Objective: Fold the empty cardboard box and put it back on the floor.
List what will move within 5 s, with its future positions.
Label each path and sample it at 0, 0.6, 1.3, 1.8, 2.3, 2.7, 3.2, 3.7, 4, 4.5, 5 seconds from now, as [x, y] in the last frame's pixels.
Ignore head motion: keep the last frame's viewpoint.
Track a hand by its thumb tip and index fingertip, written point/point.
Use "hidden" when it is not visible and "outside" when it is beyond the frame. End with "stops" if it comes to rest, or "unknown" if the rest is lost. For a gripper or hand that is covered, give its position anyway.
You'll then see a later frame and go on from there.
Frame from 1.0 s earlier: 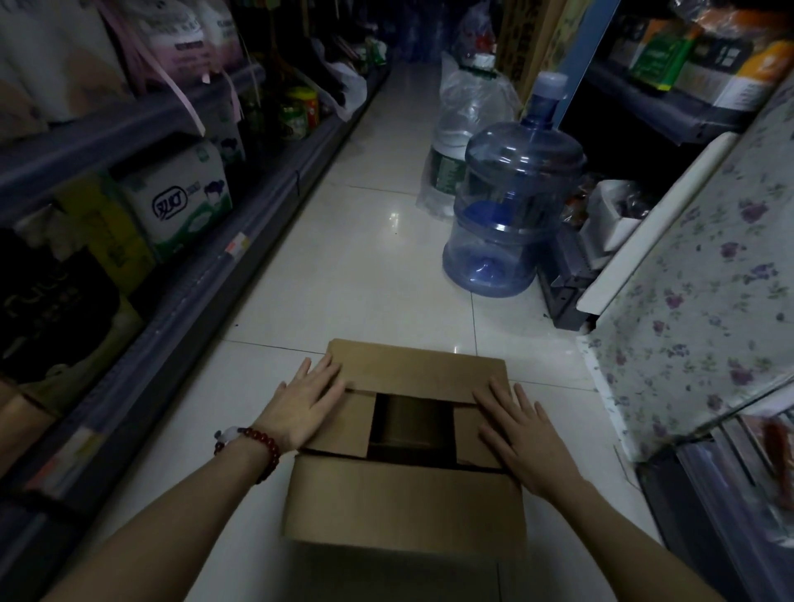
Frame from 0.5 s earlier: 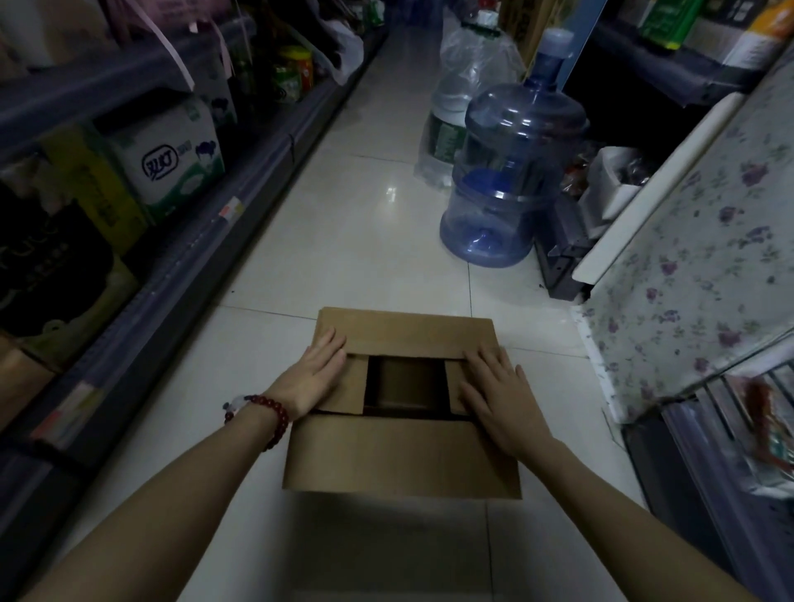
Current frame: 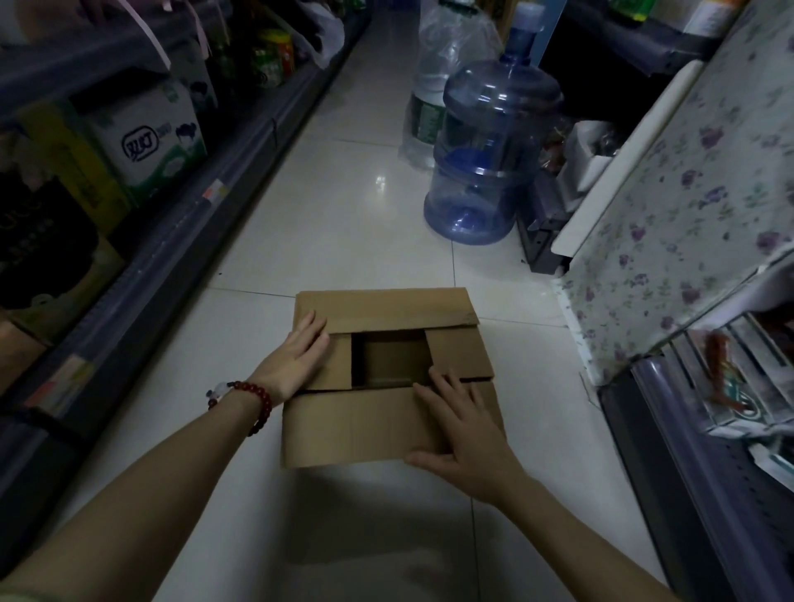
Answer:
brown cardboard box: [390, 375] [389, 376] [381, 355] [387, 358] [394, 344] [409, 151] hidden hidden hidden outside outside
left hand: [329, 334]/[326, 315] [329, 332]/[328, 317] [315, 281]/[315, 305] [327, 340]/[323, 317] [331, 322]/[329, 296] [293, 117]/[288, 94] unknown
right hand: [405, 453]/[413, 380] [410, 450]/[423, 370] [407, 323]/[426, 266] [424, 344]/[437, 310] [437, 333]/[458, 299] [506, 136]/[523, 111] unknown

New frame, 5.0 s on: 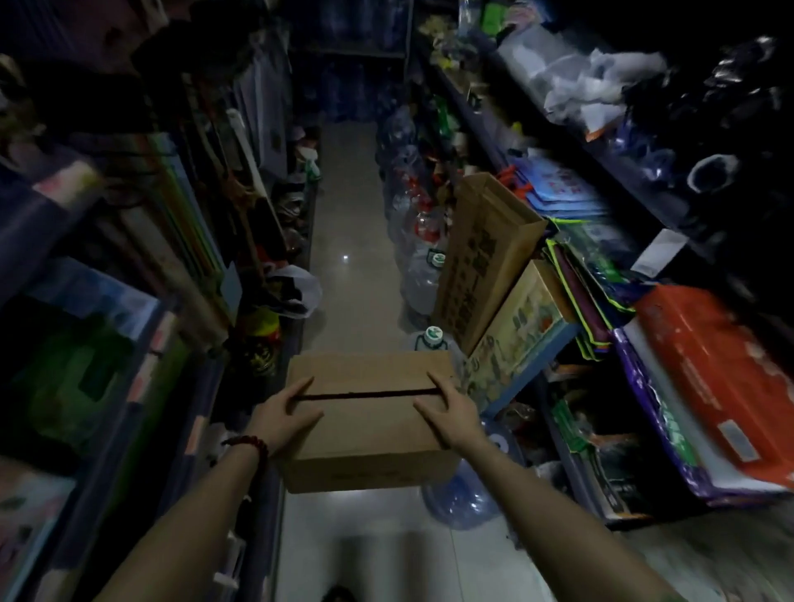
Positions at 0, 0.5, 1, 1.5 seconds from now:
brown cardboard box: [370, 420] [353, 364] [348, 393] [346, 415]
left hand: [321, 409]/[310, 377] [319, 365]/[308, 346] [321, 397]/[314, 382] [323, 418]/[319, 404]
right hand: [416, 400]/[430, 373] [384, 357]/[397, 340] [368, 390]/[379, 376] [366, 414]/[376, 400]

